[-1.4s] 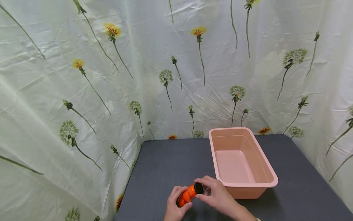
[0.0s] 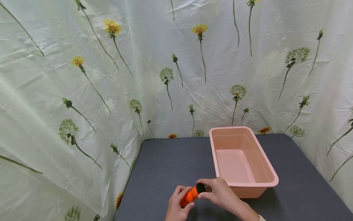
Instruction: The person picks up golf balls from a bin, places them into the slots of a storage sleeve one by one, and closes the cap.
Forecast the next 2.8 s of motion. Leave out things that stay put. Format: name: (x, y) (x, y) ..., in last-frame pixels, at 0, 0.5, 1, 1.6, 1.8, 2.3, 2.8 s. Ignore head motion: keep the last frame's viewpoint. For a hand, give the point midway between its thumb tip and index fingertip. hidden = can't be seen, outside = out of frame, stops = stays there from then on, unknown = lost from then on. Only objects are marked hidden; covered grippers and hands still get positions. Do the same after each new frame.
clear sleeve of orange golf balls with black cap: (191, 195) (191, 194) (190, 194) (189, 189) (182, 182) (165, 176) (161, 182)
left hand: (192, 197) (193, 196) (192, 196) (191, 190) (183, 184) (166, 177) (161, 184)
right hand: (195, 193) (195, 191) (194, 190) (196, 180) (200, 177) (222, 170) (230, 173)

